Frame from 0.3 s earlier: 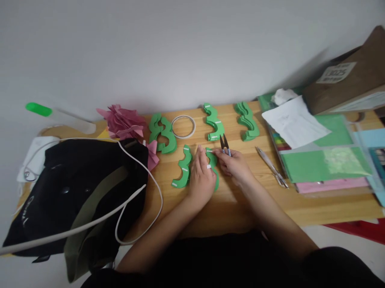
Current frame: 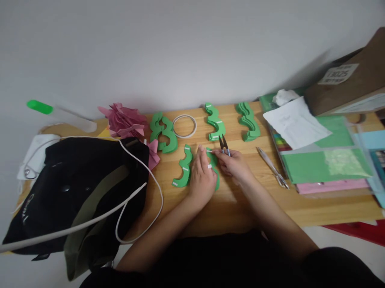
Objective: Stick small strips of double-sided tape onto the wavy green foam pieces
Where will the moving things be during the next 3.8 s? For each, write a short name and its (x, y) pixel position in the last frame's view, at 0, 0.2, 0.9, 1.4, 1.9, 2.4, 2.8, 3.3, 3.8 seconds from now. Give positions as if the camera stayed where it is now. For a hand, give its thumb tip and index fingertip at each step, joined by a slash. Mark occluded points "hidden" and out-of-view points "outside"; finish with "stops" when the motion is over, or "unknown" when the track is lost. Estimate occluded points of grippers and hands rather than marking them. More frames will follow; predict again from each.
black thread snips with blue handles: (225, 146) (224, 147) (220, 160) (244, 166) (250, 175) (242, 173) (236, 170) stops
thin white tape strip: hidden hidden hidden (220, 165) (226, 178) (223, 177) (219, 173) stops
short white tape strip: (209, 166) (210, 167) (209, 164) (190, 174) (197, 189) (211, 213) (185, 205) (193, 209) (201, 218)
left hand: (207, 168)/(204, 147) (207, 168)/(205, 147) (207, 169)/(203, 146) (212, 189)/(209, 158) (213, 215)/(214, 171) (217, 218)/(222, 195) (195, 203)/(194, 185) (198, 208)/(198, 189) (207, 216)/(208, 195)
right hand: (212, 149)/(213, 152) (212, 149)/(213, 152) (215, 161)/(208, 154) (231, 169)/(226, 171) (233, 178)/(231, 180) (226, 177)/(230, 181) (223, 172)/(229, 178) stops

